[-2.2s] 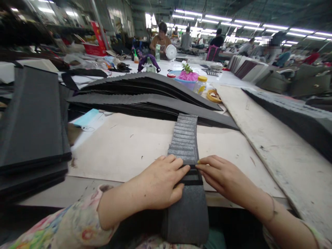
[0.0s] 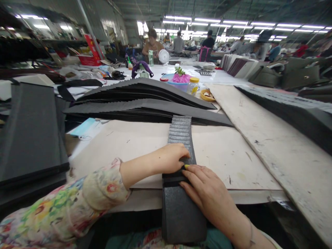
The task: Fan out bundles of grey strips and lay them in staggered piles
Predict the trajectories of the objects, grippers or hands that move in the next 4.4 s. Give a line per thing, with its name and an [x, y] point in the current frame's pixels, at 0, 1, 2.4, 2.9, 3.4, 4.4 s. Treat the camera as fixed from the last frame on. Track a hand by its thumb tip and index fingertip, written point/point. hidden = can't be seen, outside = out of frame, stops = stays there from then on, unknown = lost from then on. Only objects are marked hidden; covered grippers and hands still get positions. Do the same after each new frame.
left hand: [182, 163]/[189, 160] [183, 166]/[188, 165] [158, 172]/[168, 167] [165, 153]/[163, 155] [179, 151]/[180, 149] [185, 161]/[188, 162]
right hand: [184, 183]/[181, 173] [190, 170]/[188, 157] [175, 173]/[173, 165] [176, 172]/[174, 165] [177, 171]/[176, 170] [180, 172]/[177, 173]

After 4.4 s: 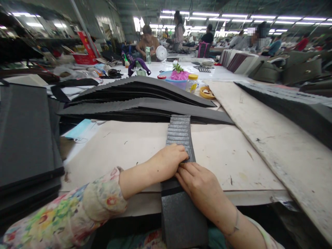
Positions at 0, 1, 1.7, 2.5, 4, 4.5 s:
left hand: [184, 162]/[187, 163] [170, 161]/[176, 157] [167, 163]/[170, 164] [165, 149]/[162, 152] [183, 159]/[184, 161] [175, 158]/[179, 152]
right hand: [179, 175]/[176, 176] [184, 166]/[182, 157] [178, 165]/[174, 165] [180, 168]/[177, 162] [187, 167]/[181, 165] [182, 161]/[181, 147]

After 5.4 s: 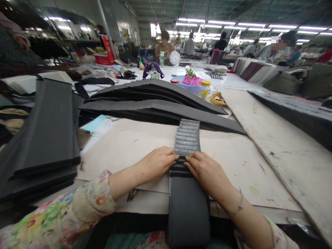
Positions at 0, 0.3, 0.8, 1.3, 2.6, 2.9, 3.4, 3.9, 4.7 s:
bundle of grey strips with folded black ends: [187, 190] [188, 193] [192, 195] [195, 195] [194, 192] stops
left hand: [176, 163]/[179, 161] [171, 159]/[172, 161] [177, 150]/[177, 150] [190, 144]/[188, 146] [191, 157]/[197, 159] [190, 158]/[196, 159] [177, 153]/[185, 154] [179, 155]/[185, 159] [170, 185]/[180, 167]
right hand: [186, 163]/[187, 164] [188, 163]/[189, 164] [190, 165]/[189, 166] [191, 166]/[189, 164] [199, 163]/[203, 154] [196, 161]/[198, 147] [192, 161]/[191, 154] [188, 159]/[188, 161] [193, 157]/[192, 161]

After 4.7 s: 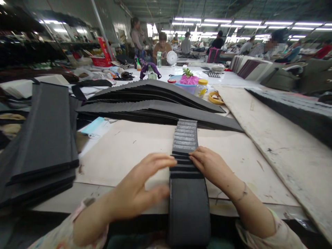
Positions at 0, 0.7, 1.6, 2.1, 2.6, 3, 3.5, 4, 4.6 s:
bundle of grey strips with folded black ends: [188, 190] [189, 208] hidden outside [7, 201] outside [74, 155] stops
bundle of grey strips with whitish glued ends: [186, 132] [186, 132] [186, 132] [186, 132] [186, 132] [186, 175] [187, 187] [189, 186] [190, 190]
left hand: [167, 185]/[177, 166] [180, 216]/[168, 169] [112, 248]/[114, 203] unknown
right hand: [191, 157]/[190, 160] [198, 141]/[192, 151] [194, 184]/[182, 182] [193, 191]/[182, 184] [191, 193]/[181, 188] [184, 196]/[176, 193] [188, 203]/[185, 202] [177, 244]/[176, 199] [185, 218]/[180, 198]

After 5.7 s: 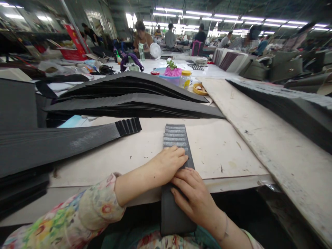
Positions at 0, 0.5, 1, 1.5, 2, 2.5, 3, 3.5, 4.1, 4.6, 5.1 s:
left hand: [183, 165]/[188, 162] [173, 165]/[175, 157] [172, 165]/[170, 160] [164, 168]/[167, 162] [163, 151]/[166, 149] [170, 148]/[166, 151] [184, 150]/[192, 144] [180, 153]/[186, 154] [182, 156]/[185, 156] [183, 153]/[182, 154] [183, 147]/[182, 150]
right hand: [176, 190]/[167, 180] [182, 167]/[178, 158] [176, 164]/[171, 159] [178, 168]/[174, 159] [178, 169]/[175, 159] [178, 169]/[175, 159] [179, 169]/[175, 160] [180, 168]/[177, 164] [185, 160]/[184, 156] [185, 160]/[184, 159] [184, 165]/[183, 159]

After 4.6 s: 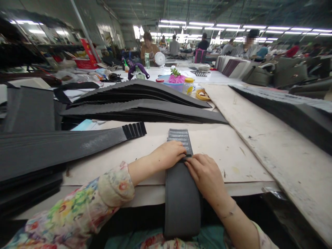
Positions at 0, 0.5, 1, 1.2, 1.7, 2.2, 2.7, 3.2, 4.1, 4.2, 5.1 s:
left hand: [186, 156]/[185, 157] [186, 150]/[185, 153] [187, 157]/[190, 157] [187, 158]/[190, 159] [179, 163]/[181, 156] [178, 163]/[178, 160] [170, 164]/[171, 157] [165, 166]/[170, 159] [175, 145]/[174, 147] [178, 145]/[179, 145] [186, 154]/[187, 155]
right hand: [188, 164]/[187, 162] [187, 168]/[186, 162] [187, 168]/[186, 163] [188, 168]/[186, 163] [185, 165]/[187, 164] [177, 165]/[178, 158] [176, 163]/[174, 157] [175, 164]/[172, 158] [178, 166]/[175, 159] [178, 167]/[175, 159] [180, 166]/[177, 162]

